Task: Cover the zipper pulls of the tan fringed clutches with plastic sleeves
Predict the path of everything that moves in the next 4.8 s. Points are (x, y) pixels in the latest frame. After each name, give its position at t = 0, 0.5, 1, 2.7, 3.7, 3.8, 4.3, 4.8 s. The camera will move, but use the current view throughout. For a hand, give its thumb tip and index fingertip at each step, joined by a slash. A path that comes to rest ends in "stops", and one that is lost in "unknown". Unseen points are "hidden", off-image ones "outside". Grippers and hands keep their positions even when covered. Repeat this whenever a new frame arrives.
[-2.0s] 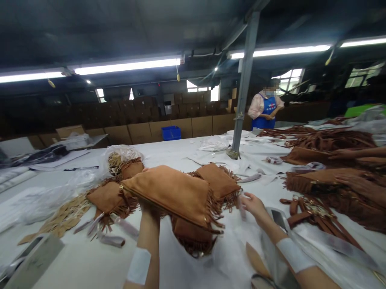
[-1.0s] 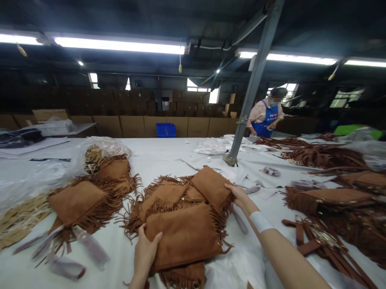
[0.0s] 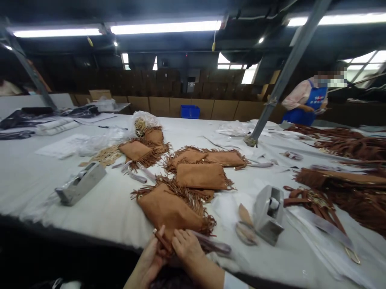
tan fringed clutch with wrist strap: (171, 211) (170, 219) (173, 228) (168, 213) (165, 212) stops
long clear plastic strap sleeve: (212, 245) (202, 263) outside outside outside outside outside outside
left hand: (165, 224)/(168, 230) (168, 238)/(167, 233) (164, 247)/(164, 239) (166, 238)/(166, 245) (148, 259)/(153, 258) (147, 264)/(153, 265) (147, 279)/(153, 279) (143, 272)/(148, 278)
right hand: (175, 244)/(171, 240) (205, 274)/(204, 260) outside outside outside outside (152, 248)/(147, 247) (147, 249)/(146, 251)

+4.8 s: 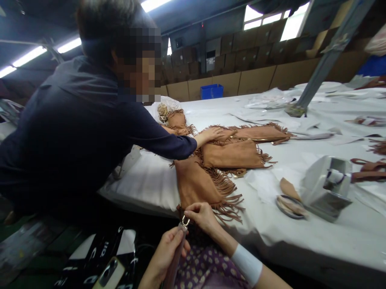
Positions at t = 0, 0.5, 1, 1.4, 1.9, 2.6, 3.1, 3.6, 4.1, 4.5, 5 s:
tan fringed clutch with wrist strap: (197, 184) (197, 186) (197, 189) (198, 187) (201, 185) (197, 186) (196, 188) (198, 192) (198, 188) stops
long clear plastic strap sleeve: (175, 258) (181, 253) (178, 260) (185, 253) (189, 242) (185, 257) (187, 236) (188, 239) (189, 237) (190, 234) (190, 232)
left hand: (184, 228)/(188, 234) (189, 217)/(192, 224) (190, 215)/(189, 218) (193, 212)/(191, 221) (194, 212)/(192, 218) (188, 219)/(195, 227) (191, 226)/(196, 244) (194, 232)/(199, 252) (189, 225)/(196, 234) (189, 227)/(190, 220) (191, 235)/(196, 222)
right hand: (185, 212)/(184, 214) (192, 213)/(188, 215) (195, 209)/(194, 220) (187, 223)/(191, 237) (190, 215)/(191, 227) (186, 215)/(190, 226) (188, 222)/(192, 228) (191, 227)/(193, 230) (191, 223)/(193, 231) (191, 224)/(193, 231) (193, 216)/(195, 223)

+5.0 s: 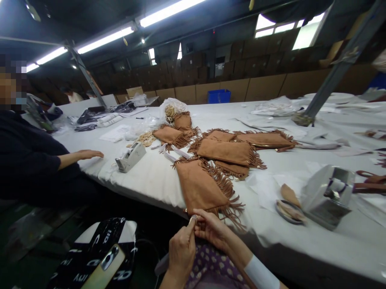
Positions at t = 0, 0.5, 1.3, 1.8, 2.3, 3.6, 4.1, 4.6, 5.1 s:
long clear plastic strap sleeve: (190, 226) (189, 239) (193, 252) (200, 230) (204, 227) hidden hidden (202, 224) (200, 226)
left hand: (190, 229)/(195, 218) (182, 268)/(183, 250) (198, 218)/(202, 233) unknown
right hand: (193, 211)/(195, 218) (195, 206)/(200, 215) (193, 209)/(193, 220) (200, 217)/(203, 225) (209, 217)/(213, 230) (351, 200)/(344, 209) (351, 215)/(342, 219) (326, 238)/(321, 245) (201, 224)/(205, 236)

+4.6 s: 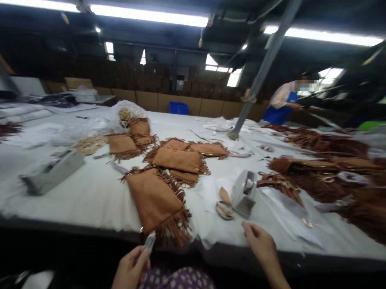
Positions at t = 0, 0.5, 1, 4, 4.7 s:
long clear plastic strap sleeve: (148, 244) (145, 248) (145, 250) (136, 286) outside
left hand: (152, 249)/(149, 268) (146, 250)/(149, 260) (146, 250)/(147, 267) outside outside
right hand: (241, 224)/(239, 231) (146, 245)/(149, 258) (147, 241)/(149, 249) (154, 234)/(159, 229) (154, 249)/(159, 231)

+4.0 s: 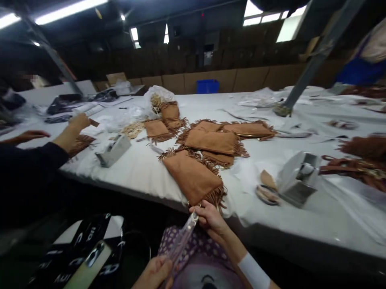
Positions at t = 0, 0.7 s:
long clear plastic strap sleeve: (182, 241) (184, 250)
left hand: (171, 263)/(175, 275) (176, 283)/outside
right hand: (194, 205)/(197, 203) (195, 217)/(197, 204)

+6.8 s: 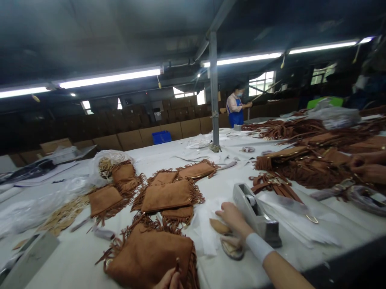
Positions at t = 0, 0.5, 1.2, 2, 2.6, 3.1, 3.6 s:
tan fringed clutch with wrist strap: hidden (150, 258) (147, 261) (136, 268) (136, 272) stops
small translucent plastic sleeve: hidden (216, 203) (187, 223) (176, 269) (175, 278) (176, 275) (170, 272)
right hand: (220, 210)/(223, 212) (217, 207)/(220, 208) (192, 231)/(192, 229) outside/(179, 252) outside (169, 279)/(174, 278) (165, 279)/(170, 281)

